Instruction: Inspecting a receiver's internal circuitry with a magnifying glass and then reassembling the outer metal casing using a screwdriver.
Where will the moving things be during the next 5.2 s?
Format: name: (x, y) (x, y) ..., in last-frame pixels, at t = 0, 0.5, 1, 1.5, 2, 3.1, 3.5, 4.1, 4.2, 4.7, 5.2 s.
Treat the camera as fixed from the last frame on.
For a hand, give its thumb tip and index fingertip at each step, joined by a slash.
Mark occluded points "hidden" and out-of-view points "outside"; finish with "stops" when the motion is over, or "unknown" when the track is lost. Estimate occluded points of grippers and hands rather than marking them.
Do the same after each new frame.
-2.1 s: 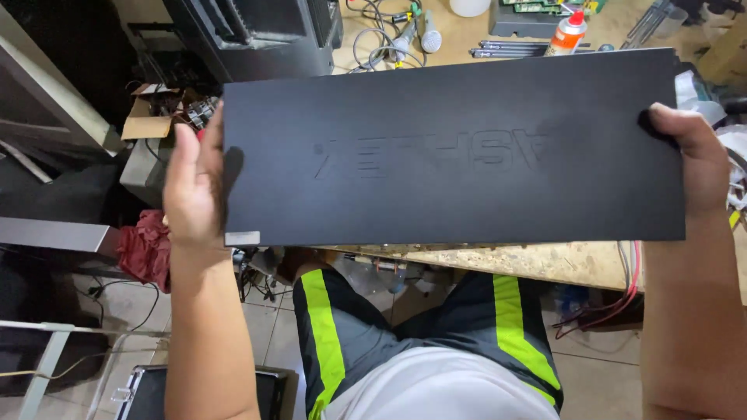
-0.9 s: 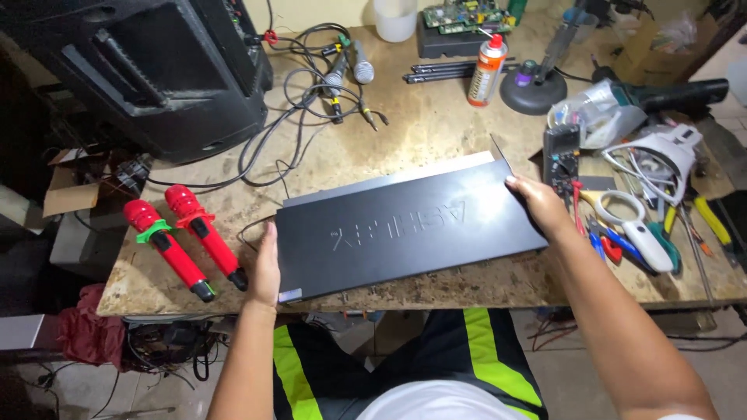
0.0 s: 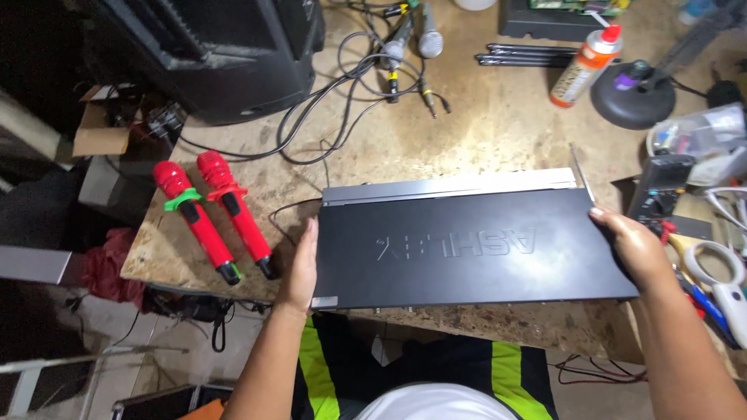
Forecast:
left hand: (305, 226)/(317, 219) (301, 219)/(318, 212) (310, 216)/(318, 211) (309, 219)/(318, 212) (319, 233)/(306, 207) (337, 229)/(319, 206) (339, 230)/(319, 204) (374, 228)/(359, 198) (372, 229)/(356, 199) (427, 308)/(436, 270) (422, 291)/(433, 282)
right hand: (604, 218)/(591, 210) (594, 217)/(590, 206) (596, 212)/(591, 196) (591, 208)/(590, 197) (586, 208)/(588, 195) (575, 204)/(577, 197) (572, 205)/(578, 196) (538, 215)/(545, 184) (538, 213)/(546, 182) (479, 217)/(484, 173) (475, 220)/(472, 189)

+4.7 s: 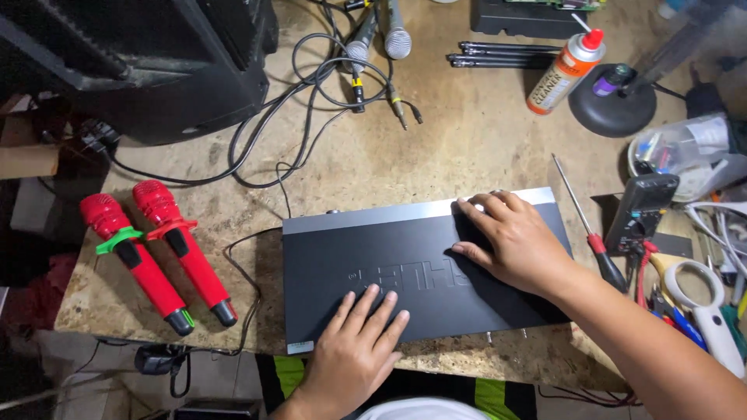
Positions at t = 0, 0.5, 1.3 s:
right hand: (454, 250)/(458, 199) (449, 253)/(445, 217) (463, 264)/(460, 207)

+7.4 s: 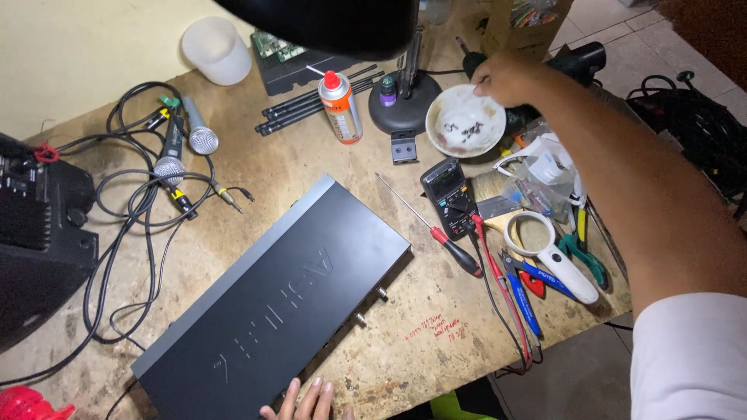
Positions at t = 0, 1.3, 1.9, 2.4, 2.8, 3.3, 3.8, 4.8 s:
white floral bowl: (466, 121) (456, 323) stops
red and black screwdriver: (435, 231) (443, 227) (475, 232) (633, 322) (602, 356) (589, 358) (593, 354) (598, 368)
right hand: (476, 92)/(476, 86) (470, 262)/(476, 258) (498, 270)/(515, 262) (711, 353)/(704, 324) (664, 375)/(671, 359) (642, 374)/(645, 358) (650, 374)/(653, 355) (661, 404)/(661, 386)

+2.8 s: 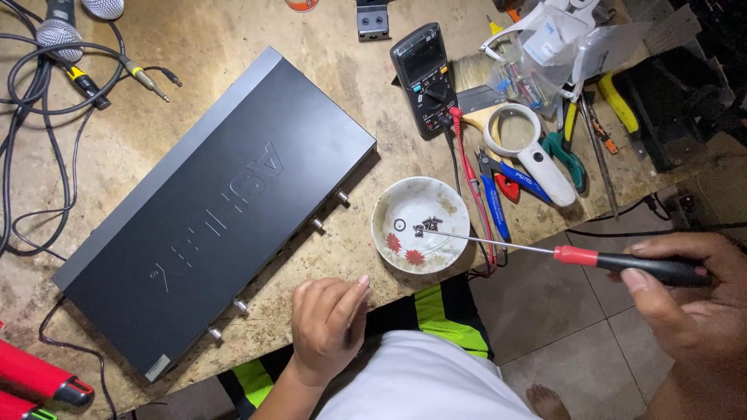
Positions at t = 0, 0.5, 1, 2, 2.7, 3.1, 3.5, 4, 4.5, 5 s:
red and black screwdriver: (566, 254) (553, 256) (558, 252) (561, 266) (441, 341) (415, 359) (405, 369) (381, 371) (362, 361) (352, 350)
small black screw: hidden (419, 238) (409, 234) (405, 246) (307, 344) (280, 344) (272, 350) (259, 328) (256, 312) (245, 304)
left hand: (366, 295)/(366, 283) (370, 295)/(371, 283) (385, 275)/(377, 265) (418, 258)/(409, 242) (277, 379)/(288, 359) (254, 367)/(268, 349) (244, 372)/(252, 366) (235, 343)/(241, 327) (233, 330)/(246, 309) (232, 328)/(236, 305)
right hand: (632, 266)/(642, 251) (610, 266)/(617, 250) (617, 266)/(624, 248) (622, 294)/(626, 277) (443, 371)/(436, 352) (408, 398)/(404, 378) (394, 410)/(391, 390) outside/(357, 413) (342, 419)/(340, 404) (329, 416)/(326, 396)

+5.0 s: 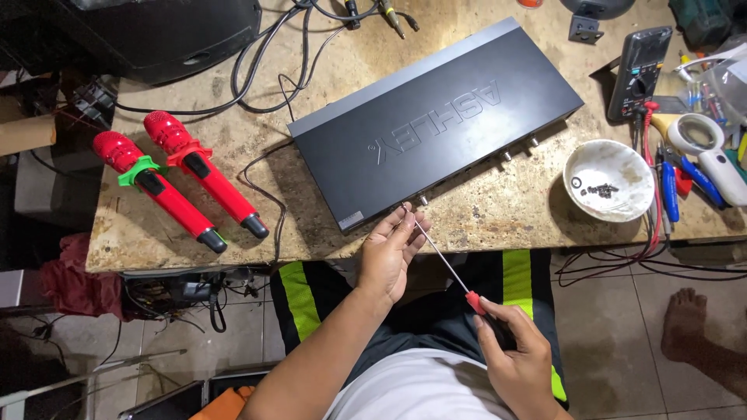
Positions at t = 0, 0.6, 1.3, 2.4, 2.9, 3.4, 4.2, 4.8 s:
left hand: (412, 218)/(411, 206) (414, 215)/(412, 203) (412, 215)/(411, 205) (411, 221)/(407, 210) (408, 146)/(383, 98) (417, 144)/(392, 96) (430, 157)/(412, 108) unknown
right hand: (478, 322)/(481, 303) (478, 320)/(482, 302) (473, 316)/(474, 301) (475, 309)/(464, 314) (469, 311)/(463, 301) (471, 307)/(464, 310) (475, 305)/(461, 315) (466, 311)/(465, 308)

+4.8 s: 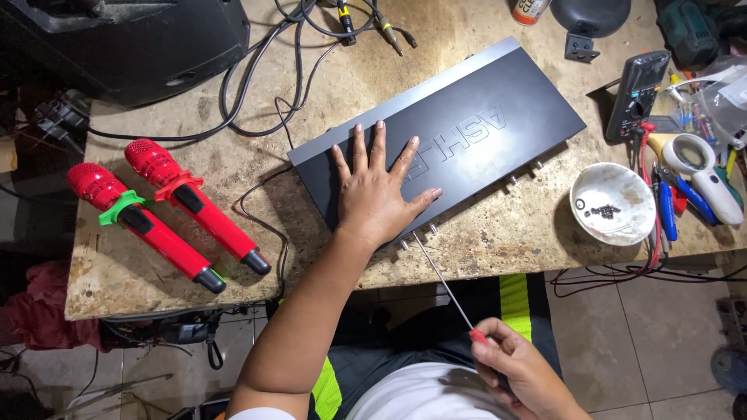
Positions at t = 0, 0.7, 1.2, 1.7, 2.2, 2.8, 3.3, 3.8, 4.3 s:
red and black screwdriver: (475, 334) (481, 324) (480, 324) (482, 325) (477, 323) (479, 323) (483, 318) (481, 321) (478, 326)
right hand: (476, 339)/(473, 334) (482, 339)/(481, 321) (482, 340)/(482, 319) (487, 333)/(482, 323) (481, 334)/(473, 325) (480, 337)/(476, 317) (486, 337)/(485, 317) (479, 337)/(483, 325) (475, 341)/(484, 327)

